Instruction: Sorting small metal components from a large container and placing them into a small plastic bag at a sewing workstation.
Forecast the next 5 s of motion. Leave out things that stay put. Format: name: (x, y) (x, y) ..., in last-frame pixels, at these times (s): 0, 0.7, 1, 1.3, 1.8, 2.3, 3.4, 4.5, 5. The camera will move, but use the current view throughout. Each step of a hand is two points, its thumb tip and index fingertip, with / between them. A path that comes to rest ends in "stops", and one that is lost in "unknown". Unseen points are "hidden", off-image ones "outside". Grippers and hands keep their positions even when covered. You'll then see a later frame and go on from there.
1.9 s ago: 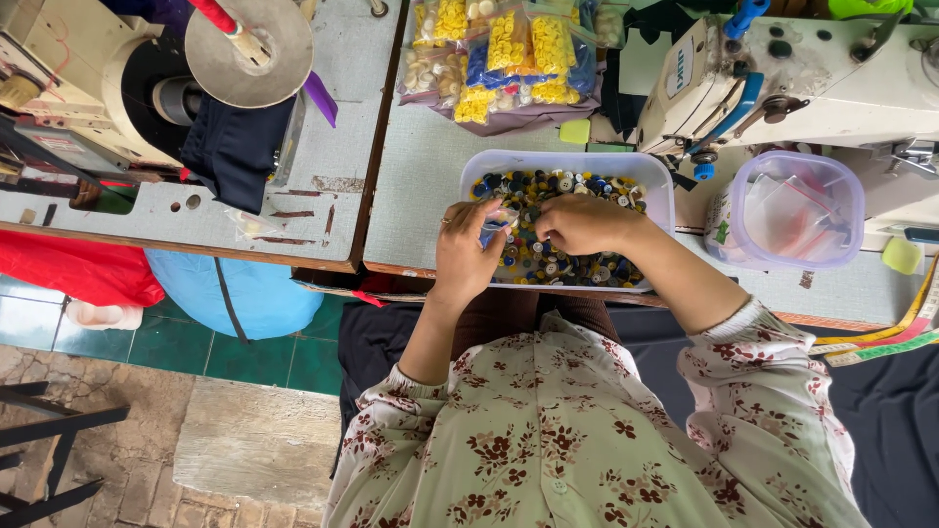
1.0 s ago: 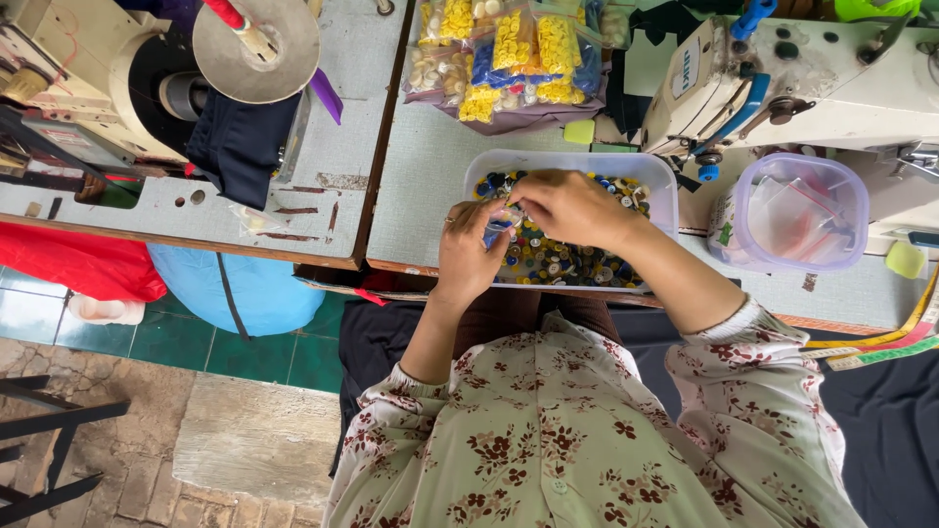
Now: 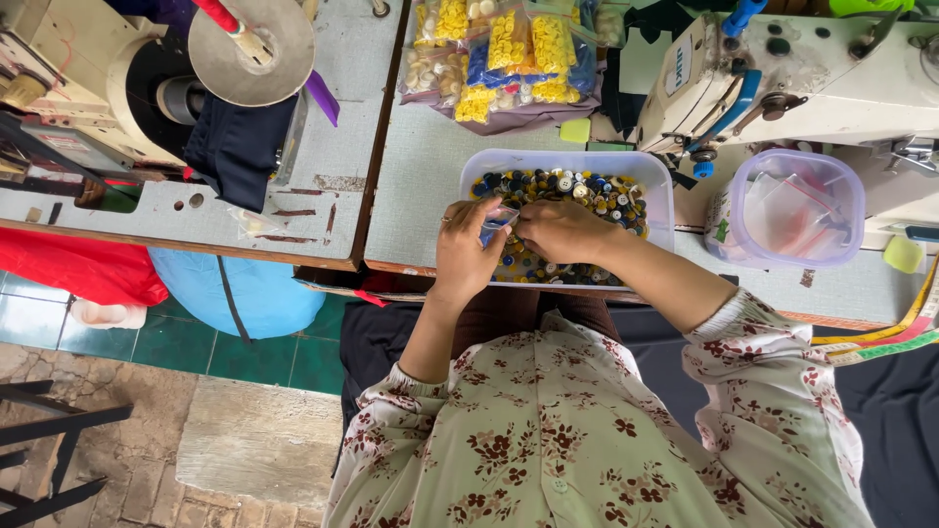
right hand: (528, 244)/(524, 238) (572, 233)/(575, 250) (557, 222)/(538, 227) (565, 231)/(560, 237) (504, 239)/(503, 236) (523, 199)/(519, 205) (583, 199)/(566, 208) (529, 207)/(526, 204) (520, 189)/(511, 191)

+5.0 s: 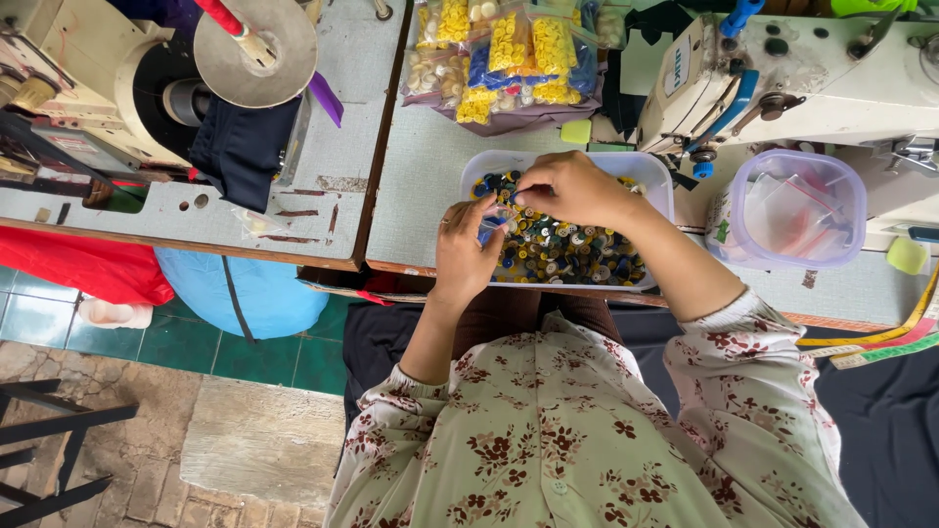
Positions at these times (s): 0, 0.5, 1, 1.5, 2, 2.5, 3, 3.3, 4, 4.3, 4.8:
right hand: (521, 191)/(513, 193) (552, 221)/(544, 234) (541, 221)/(537, 222) (536, 223)/(532, 222) (510, 202)/(494, 192) (555, 215)/(540, 194) (592, 201)/(584, 216) (561, 201)/(557, 199) (559, 205)/(552, 204) (522, 192)/(513, 192) (597, 207)/(593, 209)

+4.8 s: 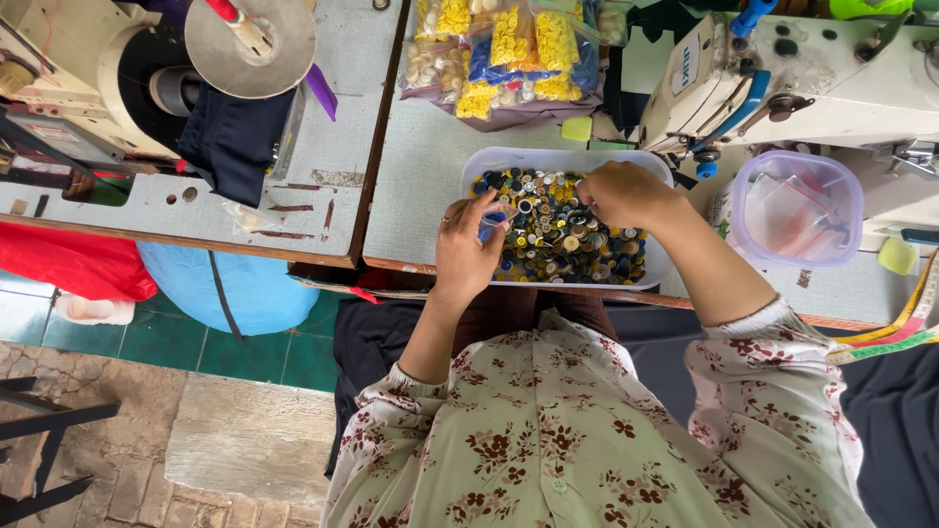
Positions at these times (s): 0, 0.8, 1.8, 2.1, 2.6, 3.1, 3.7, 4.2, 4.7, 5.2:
small plastic bag of blue buttons: (491, 220) (490, 223) (510, 209) (517, 212) (526, 217) (529, 223) (526, 220) (547, 193) (560, 196) (532, 217)
left hand: (503, 224)/(496, 191) (493, 226)/(485, 179) (513, 224)/(501, 208) (515, 211)/(515, 198) (514, 206)/(516, 203) (525, 212)/(526, 211) (517, 210)/(510, 211) (511, 193)/(502, 175) (515, 203)/(503, 169) (533, 231)/(531, 175)
right hand: (596, 206)/(591, 208) (503, 234)/(491, 220) (521, 207)/(512, 203) (536, 209)/(528, 211) (537, 206)/(537, 203) (539, 211)/(536, 214) (538, 208)/(535, 209) (550, 192)/(545, 184) (559, 203)/(560, 185) (553, 233)/(539, 210)

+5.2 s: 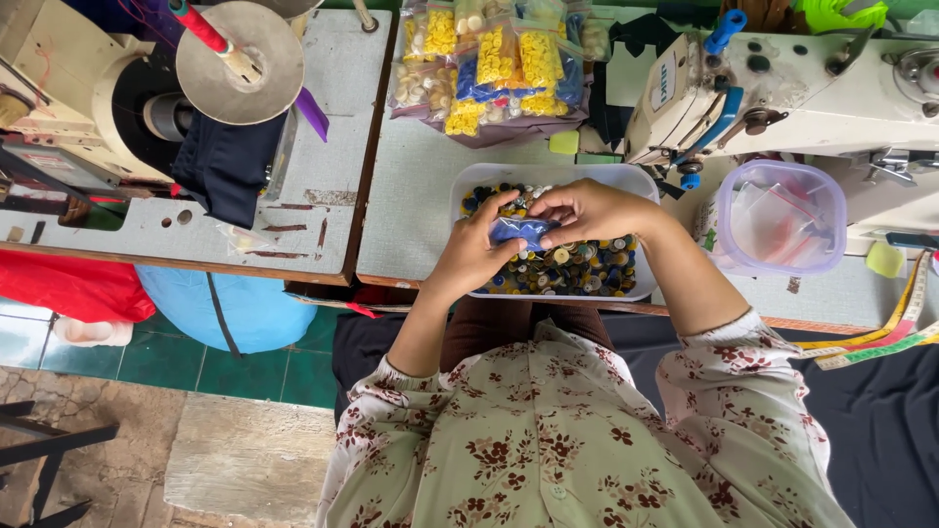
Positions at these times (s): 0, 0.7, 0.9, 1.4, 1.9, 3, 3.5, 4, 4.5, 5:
small plastic bag of blue buttons: (521, 232) (511, 39) stops
small clear zip bag: hidden hidden hidden hidden hidden (583, 232) (526, 215) (530, 217) (530, 220) (520, 225)
left hand: (523, 244)/(518, 190) (504, 223)/(492, 198) (500, 224)/(489, 196) (502, 223)/(490, 192) (504, 223)/(494, 196) (564, 269)/(539, 191) (504, 233)/(511, 223) (518, 227)/(519, 232) (522, 231)/(520, 240) (539, 241)/(526, 192)
right hand: (541, 246)/(527, 224) (525, 56)/(523, 53) (521, 47)/(534, 30) (494, 154)/(479, 117) (744, 196)/(744, 185) (612, 219)/(601, 220) (550, 226)/(550, 189) (556, 211)/(551, 180) (543, 233)/(538, 191) (528, 207)/(525, 185)

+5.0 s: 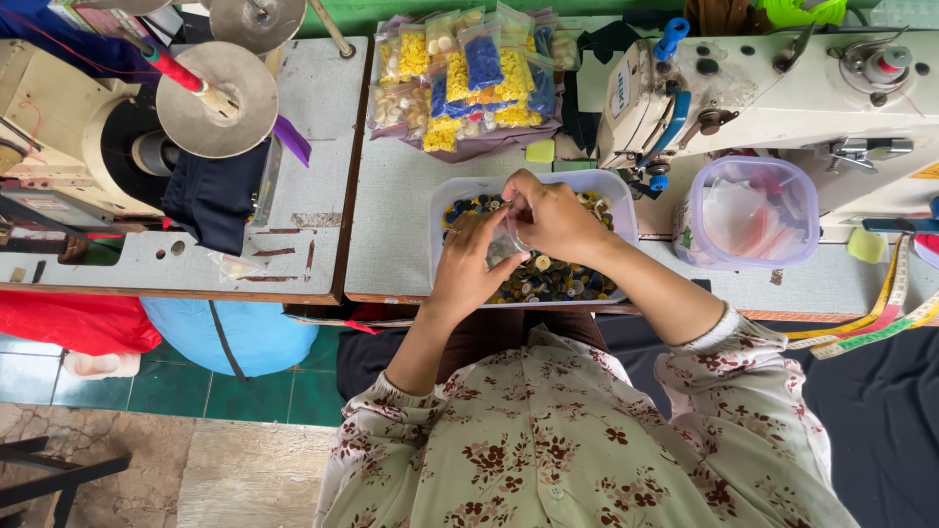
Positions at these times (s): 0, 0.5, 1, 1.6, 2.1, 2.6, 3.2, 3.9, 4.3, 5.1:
small clear zip bag: (505, 241) (499, 230) (485, 232) (471, 218) (464, 219) stops
left hand: (524, 255)/(506, 208) (522, 249)/(501, 201) (507, 244)/(488, 205) (490, 224)/(468, 191) (484, 219)/(461, 190) stops
right hand: (511, 222)/(506, 201) (500, 212)/(491, 191) (494, 255)/(486, 244) (586, 282)/(549, 229) (496, 222)/(495, 206) (535, 195)/(528, 199) (477, 280)/(463, 252) (461, 284)/(451, 269) (508, 245)/(500, 232) (539, 214)/(533, 216)

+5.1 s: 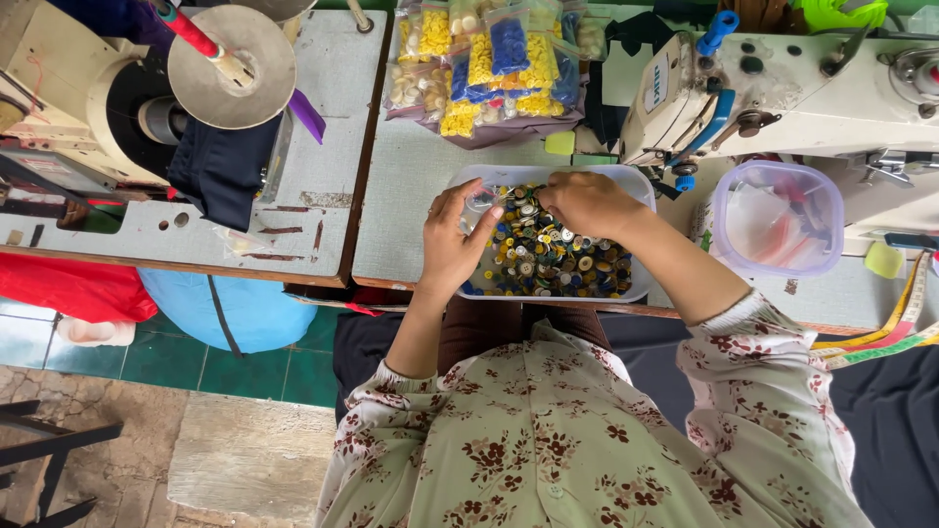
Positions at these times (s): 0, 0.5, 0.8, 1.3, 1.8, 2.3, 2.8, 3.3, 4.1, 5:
small clear zip bag: (477, 210) (477, 211) (478, 212) (490, 220) (491, 218) stops
left hand: (500, 209)/(480, 180) (501, 212)/(483, 182) (502, 212)/(482, 183) (514, 230)/(495, 197) (512, 222)/(495, 191) (516, 227)/(498, 192) stops
right hand: (554, 208)/(548, 209) (582, 199)/(573, 205) (573, 222)/(566, 224) (511, 203)/(497, 207) (563, 222)/(555, 227) (535, 197)/(524, 197) (542, 235)/(539, 231) (546, 216)/(543, 216) (558, 223)/(538, 230) (519, 202)/(507, 204)

